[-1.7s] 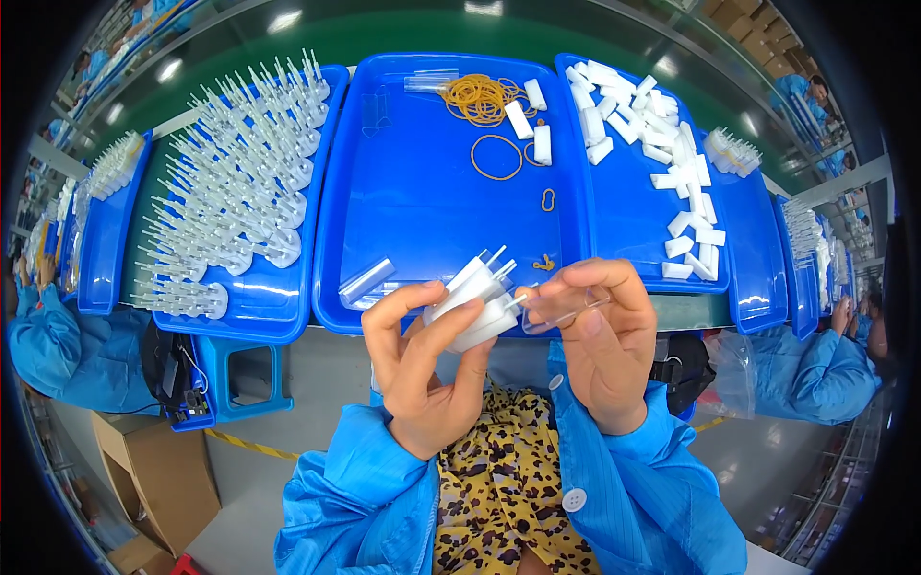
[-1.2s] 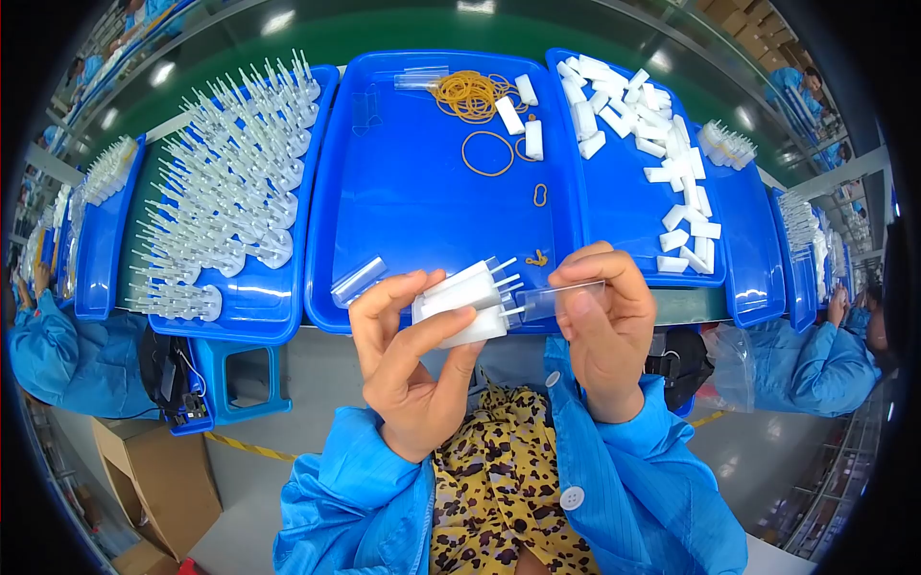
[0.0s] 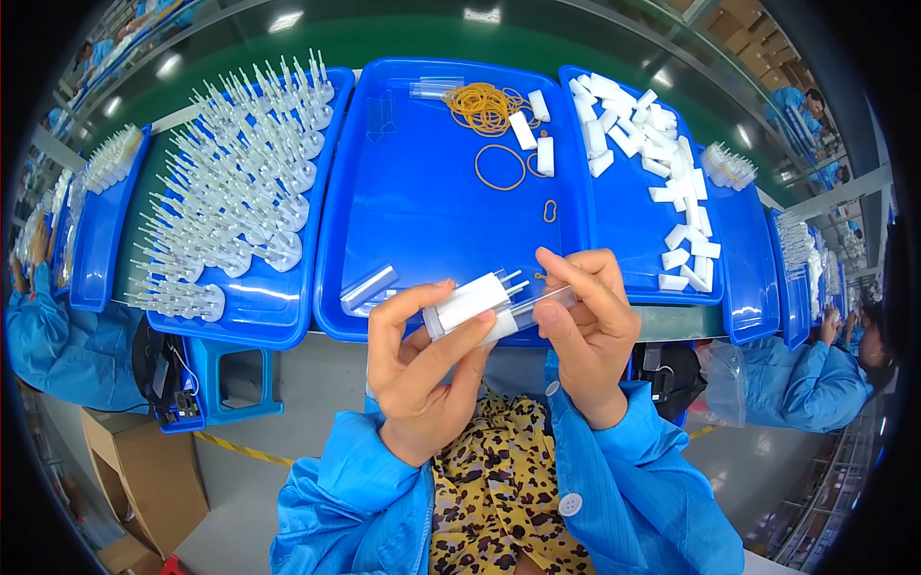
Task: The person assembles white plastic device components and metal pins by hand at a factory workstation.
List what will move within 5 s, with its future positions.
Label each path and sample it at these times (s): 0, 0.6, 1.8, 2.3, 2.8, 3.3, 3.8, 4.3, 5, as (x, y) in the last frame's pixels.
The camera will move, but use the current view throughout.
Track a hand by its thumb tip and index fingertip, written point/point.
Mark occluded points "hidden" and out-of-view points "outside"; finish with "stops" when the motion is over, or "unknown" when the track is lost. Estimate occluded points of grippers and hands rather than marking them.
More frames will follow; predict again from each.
round assembly of white wedges on a pin base: (472, 309) (509, 301) (498, 302) (495, 311) (482, 312) (436, 310) (424, 309) (442, 306) (460, 307)
clear plastic sleeve: (538, 305) (543, 272) hidden hidden hidden hidden hidden hidden hidden
clear plastic sleeve: hidden hidden hidden hidden hidden (420, 89) (444, 93) (586, 226) (542, 304)
left hand: (486, 338)/(496, 317) (485, 348)/(494, 306) (488, 346)/(510, 333) (503, 346)/(497, 317) (489, 347)/(481, 315) (445, 341)/(421, 312) (433, 341)/(411, 314) (449, 336)/(431, 311) (475, 336)/(461, 310)
right hand: (534, 304)/(540, 254) (487, 345)/(559, 241) (541, 297)/(537, 277) (528, 319)/(535, 303) (523, 333)/(524, 320) (451, 102)/(447, 86) (452, 109)/(451, 93) (604, 242)/(584, 202) (568, 306)/(568, 273)

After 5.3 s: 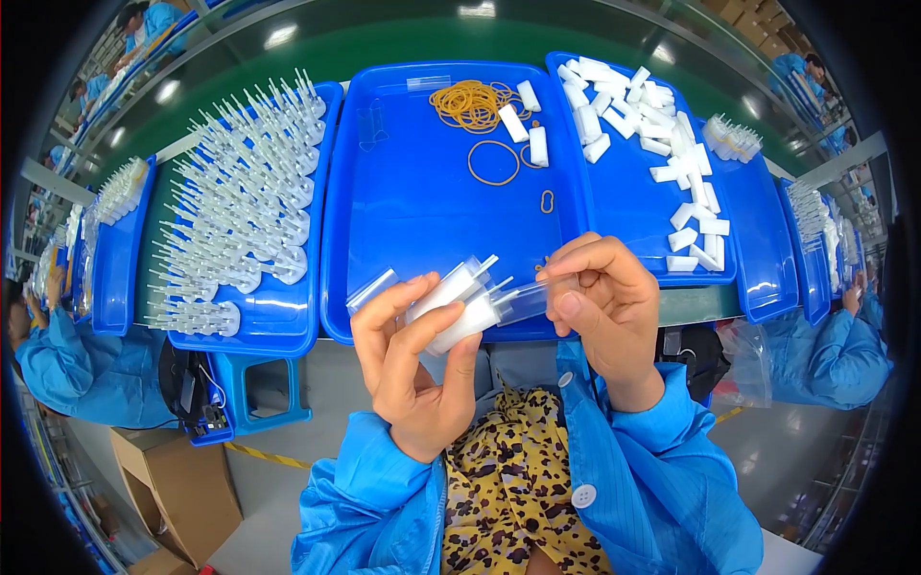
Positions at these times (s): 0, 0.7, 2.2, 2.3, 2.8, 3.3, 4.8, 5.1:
round assembly of white wedges on a pin base: (455, 308) (457, 306) (525, 326) (524, 327) (526, 301) (528, 269) (540, 280) (532, 301)
left hand: (475, 333)/(458, 307) (479, 330)/(475, 305) (536, 380)/(496, 266) (538, 383)/(499, 270) (537, 370)/(480, 253) (525, 336)/(470, 236) (520, 341)/(501, 266) (511, 335)/(500, 270)
right hand: (556, 303)/(551, 269) (536, 291)/(533, 257) (530, 386)/(527, 264) (528, 385)/(528, 269) (555, 320)/(527, 239) (570, 271)/(522, 228) (548, 315)/(535, 217) (530, 322)/(530, 227)

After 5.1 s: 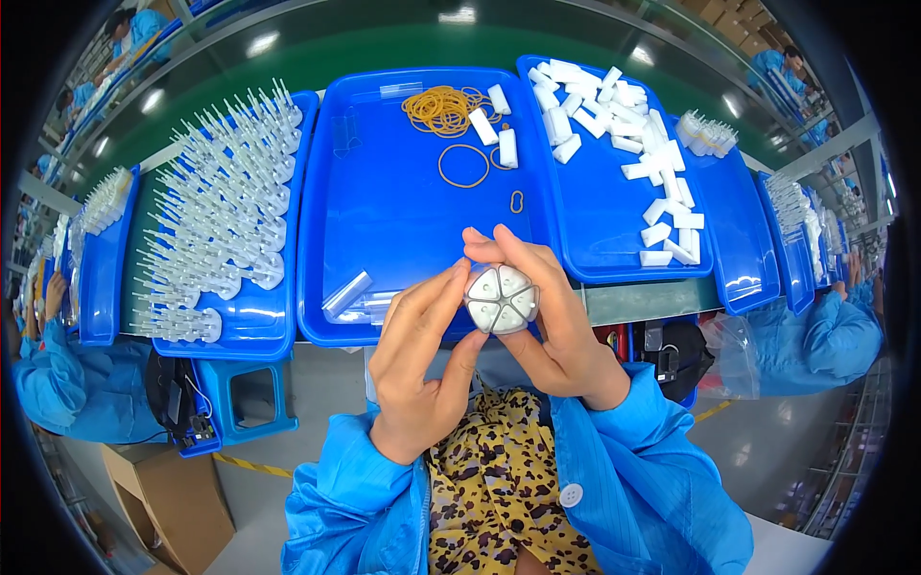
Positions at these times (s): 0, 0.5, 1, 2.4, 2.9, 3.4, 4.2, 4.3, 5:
round assembly of white wedges on a pin base: (501, 300) (436, 312) (367, 328) (376, 364) (404, 356) (451, 376) (798, 126) (783, 153) (736, 151)
tan rubber band: (463, 165) (463, 165) (450, 162) (474, 312) (429, 332) (437, 368) (761, 114) hidden hidden
left hand: (482, 335)/(467, 271) (462, 334)/(397, 257) (405, 330)/(385, 248) (465, 364)/(398, 256) (453, 331)/(383, 264) (489, 391)/(425, 256) (455, 329)/(428, 267) (445, 324)/(421, 266) (431, 313)/(422, 264)
right hand: (501, 321)/(494, 228) (465, 350)/(452, 241) (464, 166)/(465, 169) (546, 317)/(501, 244) (456, 374)/(434, 280) (471, 425)/(434, 336) (757, 126)/(769, 118) (757, 144)/(768, 143) (720, 158)/(726, 155)

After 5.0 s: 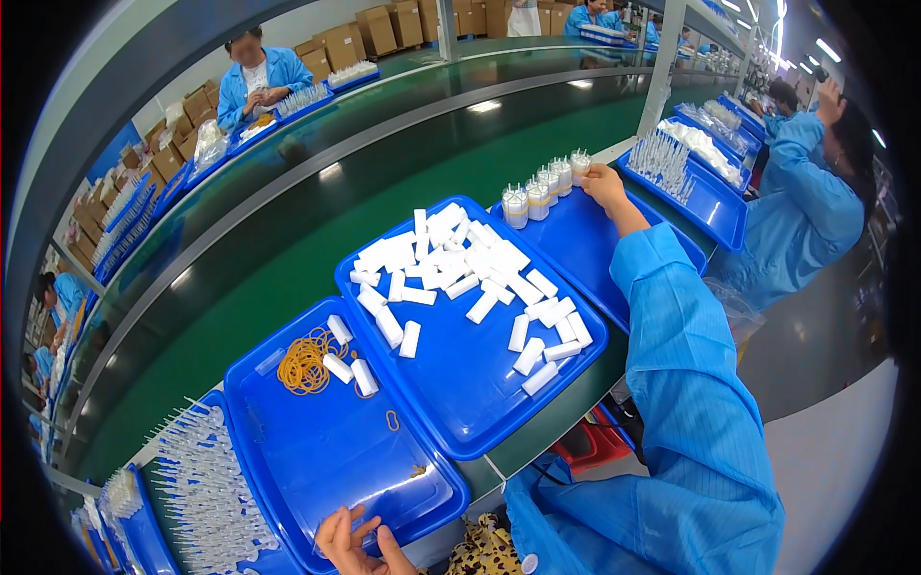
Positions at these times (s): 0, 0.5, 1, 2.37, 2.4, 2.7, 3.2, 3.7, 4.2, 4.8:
translucent base with long pins: hidden hidden hidden hidden hidden hidden outside (309, 566) (351, 544) (363, 536)
white plastic wedge: hidden hidden hidden hidden hidden hidden hidden (402, 474) (418, 495) (405, 500)
left hand: (378, 530)/(346, 509) (383, 528)/(349, 509) (385, 531)/(349, 513) (424, 534)/(422, 522) (422, 535)/(420, 525) (339, 559)/(333, 557) outside outside/(305, 571) (357, 555)/(354, 544) (374, 550)/(362, 538)
right hand: (577, 179)/(582, 168) (580, 190)/(583, 171) (574, 199)/(577, 197) (534, 229)/(531, 215) (537, 231)/(533, 215) (517, 309)/(500, 295) (503, 298)/(483, 289) (408, 470)/(398, 455) (429, 482)/(410, 465) (417, 484)/(409, 469)

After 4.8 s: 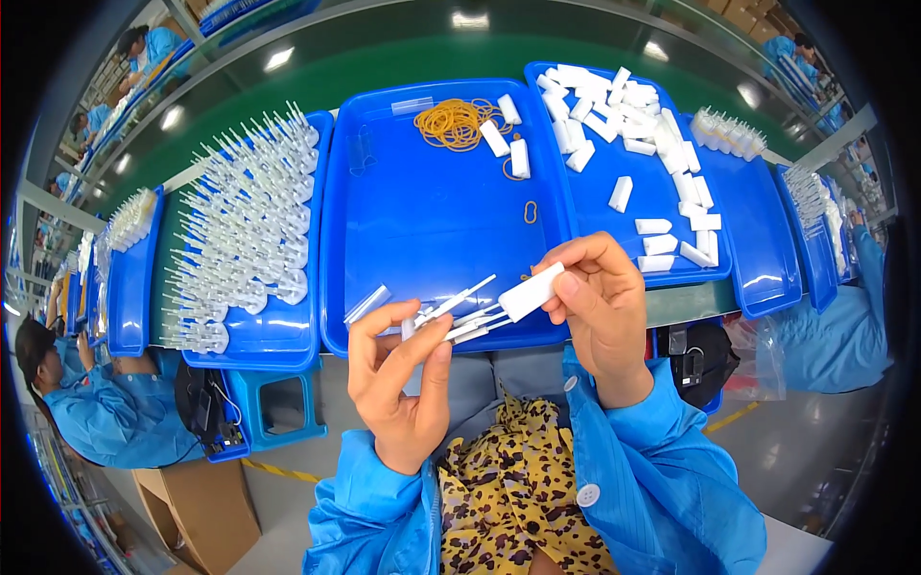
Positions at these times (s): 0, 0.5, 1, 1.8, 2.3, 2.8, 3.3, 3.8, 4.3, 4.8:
translucent base with long pins: (443, 319) (445, 321) (480, 307) (459, 334) (463, 329) (450, 321) (451, 316) (457, 310) (491, 312) (469, 289)
white plastic wedge: (531, 292) (496, 319) (491, 314) (469, 350) (477, 346) (465, 336) (476, 332) (481, 331) (500, 325) (485, 292)
white plastic wedge: (620, 193) (620, 193) (620, 193) (608, 194) (576, 259) (545, 282) (510, 304) (490, 312) (494, 307) (462, 287)
left hand: (443, 344)/(447, 320) (449, 348)/(454, 320) (467, 347)/(461, 297) (444, 348)/(454, 326) (449, 342)/(454, 332) (436, 339)/(440, 328) (448, 337)/(446, 326) (449, 332)/(450, 320) (479, 346)/(475, 305) (477, 338)/(462, 284)
right hand: (562, 277)/(557, 259) (528, 304)/(526, 290) (523, 309)/(523, 295) (618, 207)/(614, 191) (592, 261)/(591, 234) (575, 270)/(570, 259) (540, 286)/(536, 282) (530, 301)/(523, 288) (529, 304)/(532, 286) (644, 241)/(644, 218)

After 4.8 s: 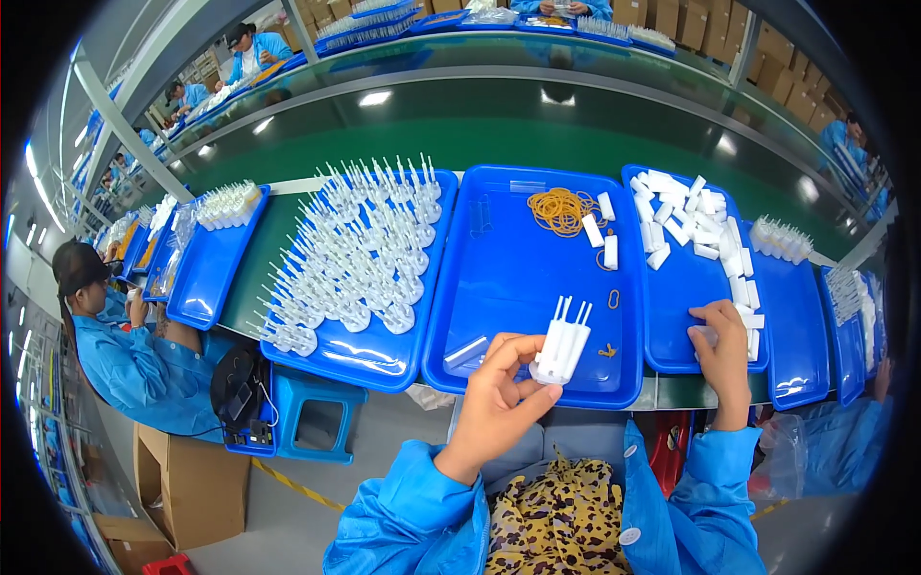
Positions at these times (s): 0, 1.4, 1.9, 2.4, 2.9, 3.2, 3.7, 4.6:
translucent base with long pins: (560, 348) (568, 358) (557, 354) (553, 348) (554, 349) (561, 346) (572, 348) (584, 346)
white plastic wedge: (573, 352) (572, 378) (564, 373) (565, 366) hidden hidden hidden hidden
white plastic wedge: (555, 345) (581, 349) (570, 345) (563, 337) (564, 338) (570, 335) (582, 334) (594, 328)
white plastic wedge: hidden (639, 340) (617, 351) (596, 354) (595, 352) (585, 351) (579, 357) (588, 358)
white plastic wedge: (707, 351) (707, 351) (707, 351) (707, 351) (707, 351) (707, 351) (707, 351) (689, 360)
left hand: (558, 389)/(556, 342) (543, 382)/(556, 365) (534, 378)/(548, 359) (536, 376)/(558, 356) (539, 375)/(559, 360) (547, 374)/(552, 349) (547, 382)/(558, 344) (558, 353)/(562, 346)
right hand: (698, 332)/(700, 312) (651, 332)/(648, 313) (639, 357)/(635, 347) (615, 353)/(612, 339) (612, 352)/(613, 334) (614, 354)/(616, 337) (624, 364)/(627, 339) (691, 360)/(694, 353)

